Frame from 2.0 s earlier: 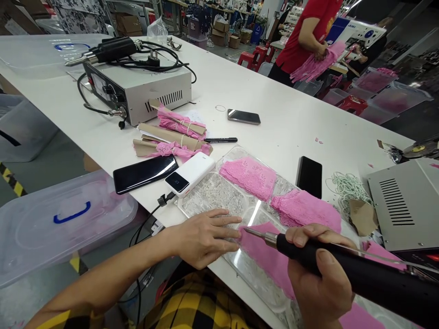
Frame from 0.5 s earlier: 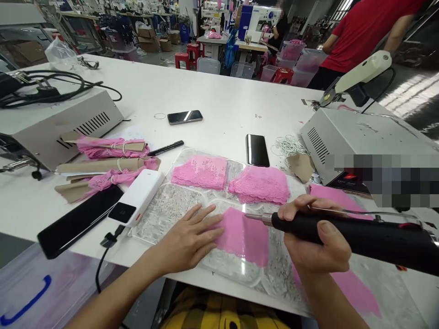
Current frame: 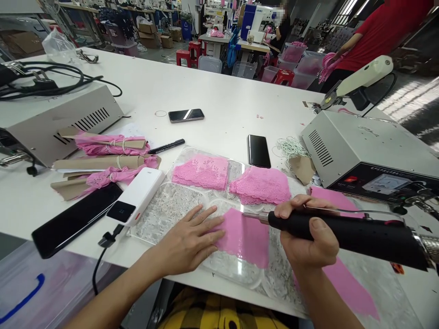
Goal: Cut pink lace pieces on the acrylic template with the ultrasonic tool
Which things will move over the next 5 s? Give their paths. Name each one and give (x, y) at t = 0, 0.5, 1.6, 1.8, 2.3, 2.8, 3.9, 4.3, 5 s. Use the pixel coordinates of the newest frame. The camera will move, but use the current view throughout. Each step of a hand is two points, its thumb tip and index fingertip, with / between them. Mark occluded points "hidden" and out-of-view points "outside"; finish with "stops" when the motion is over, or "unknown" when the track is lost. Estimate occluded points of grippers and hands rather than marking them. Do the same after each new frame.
black handheld ultrasonic tool: (346, 234) (346, 229) (380, 243) (379, 241) (396, 248) (412, 263) (412, 280) (414, 285) outside
left hand: (216, 246)/(228, 233) (213, 245)/(226, 233) (213, 245)/(226, 233) (213, 245)/(225, 233) (213, 245)/(226, 234) (214, 245)/(227, 233) (214, 245)/(229, 233) (214, 245)/(229, 233) (298, 278)/(307, 271)
right hand: (310, 218)/(309, 207) (308, 213)/(311, 209) (335, 223)/(333, 216) (340, 224)/(340, 216) (351, 228)/(351, 220) (368, 244)/(364, 232) (386, 265)/(368, 249) (375, 268)/(361, 253) outside

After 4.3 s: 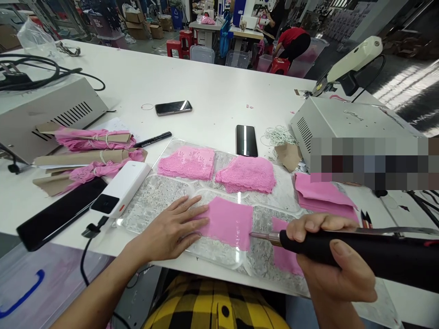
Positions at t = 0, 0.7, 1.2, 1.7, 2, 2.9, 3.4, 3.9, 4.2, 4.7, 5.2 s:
black handheld ultrasonic tool: (362, 252) outside (418, 238) (412, 235) (418, 234) outside outside outside outside outside outside
left hand: (198, 233)/(212, 221) (274, 257)/(283, 250) (284, 255)/(288, 240) (285, 254)/(289, 240) (285, 253)/(288, 240) (284, 251)/(288, 235) (282, 248)/(287, 234) (279, 247)/(287, 233) (278, 247)/(287, 233) (277, 246)/(287, 233) (281, 250)/(287, 235)
right hand: (332, 241)/(323, 229) (407, 237)/(397, 224) (374, 222)/(367, 211) (369, 219)/(364, 210) (379, 219)/(375, 212) outside outside outside outside outside outside

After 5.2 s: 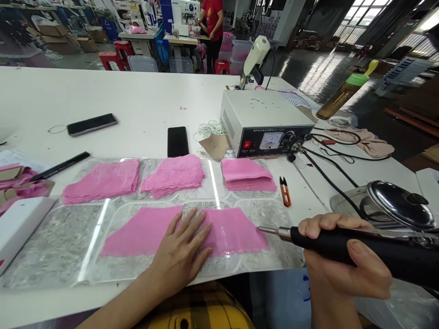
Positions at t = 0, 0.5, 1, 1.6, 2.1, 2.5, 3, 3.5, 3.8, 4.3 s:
black handheld ultrasonic tool: (370, 249) (365, 244) (355, 232) (339, 224) (322, 212) (320, 209) (314, 208) (311, 208) (306, 212) (302, 211)
left hand: (207, 243)/(212, 226) (208, 243)/(213, 227) (208, 245)/(212, 227) (210, 247)/(212, 228) (204, 257)/(206, 234) (207, 259)/(207, 235) (208, 270)/(209, 243) (208, 274)/(209, 248) (199, 269)/(203, 251) (198, 271)/(205, 258)
right hand: (349, 242)/(340, 229) (335, 234)/(330, 224) (319, 225)/(317, 215) (313, 224)/(309, 214) (281, 214)/(278, 204) (276, 213)/(274, 203) (262, 211)/(261, 201) (255, 211)/(256, 203) (249, 216)/(246, 207) (243, 216)/(242, 207)

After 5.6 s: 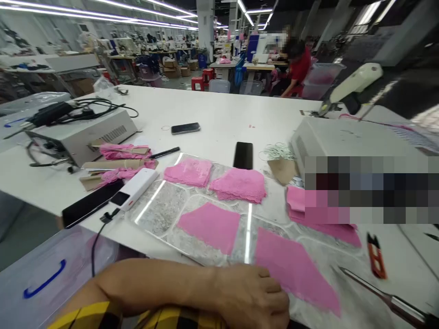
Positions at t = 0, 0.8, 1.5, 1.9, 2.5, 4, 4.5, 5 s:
lined pink lace piece: (213, 226) (213, 226) hidden hidden hidden hidden hidden (207, 212)
lined pink lace piece: (295, 268) (262, 243) (212, 229) (210, 229) (210, 227) (208, 226) (205, 226) (200, 210)
left hand: (280, 319)/(272, 310) (256, 222)/(259, 221) (186, 223)/(189, 223) (182, 223)/(184, 224) (181, 223)/(183, 225) (182, 224)/(185, 226) (180, 228)/(188, 222) (185, 195)/(186, 201)

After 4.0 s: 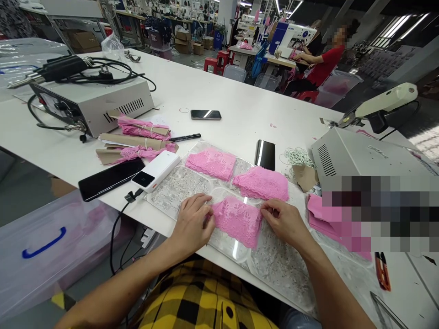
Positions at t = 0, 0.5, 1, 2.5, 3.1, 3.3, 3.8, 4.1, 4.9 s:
lined pink lace piece: (237, 220) (237, 220) (239, 204) (210, 159) stops
sheer pink lace piece: hidden hidden hidden (257, 181) (227, 214) (232, 218) stops
left hand: (210, 214)/(212, 216) (208, 218)/(217, 213) (215, 186)/(214, 192) (249, 175)/(250, 180) (210, 196)/(207, 202) (237, 187)/(239, 187) (241, 185)/(240, 186) (247, 189)/(241, 184) (276, 191)/(266, 184)
right hand: (263, 210)/(260, 213) (257, 239)/(257, 237) (260, 204)/(266, 215) (272, 188)/(268, 183) (255, 204)/(249, 202) (256, 189)/(254, 186) (255, 190)/(252, 189) (256, 186)/(254, 189) (282, 170)/(280, 170)

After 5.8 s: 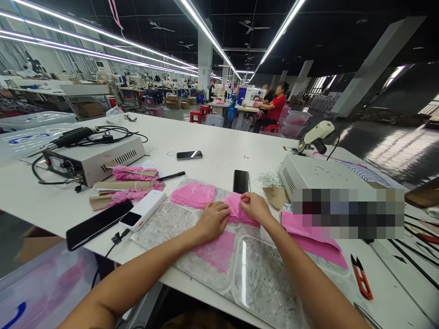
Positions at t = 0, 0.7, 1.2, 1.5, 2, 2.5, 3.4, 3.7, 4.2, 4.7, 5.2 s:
sheer pink lace piece: (237, 207) (253, 206) (302, 281) (313, 262) (309, 285) stops
plain pink fabric piece: hidden hidden hidden hidden hidden (311, 226) (308, 226) (306, 225) (302, 248) (293, 269) (293, 283)
left hand: (227, 217)/(232, 215) (258, 207)/(251, 203) (260, 271)/(261, 272) (268, 243)/(272, 245) (272, 288)/(280, 279) (296, 224)/(292, 218) unknown
right hand: (238, 199)/(240, 197) (259, 191)/(262, 188) (321, 297)/(314, 296) (326, 271)/(312, 265) (328, 312)/(320, 308) (327, 248)/(321, 245) (313, 242)/(303, 232) (310, 240)/(302, 235) (314, 247)/(317, 263) (319, 273)/(317, 273) (330, 301)/(327, 302)

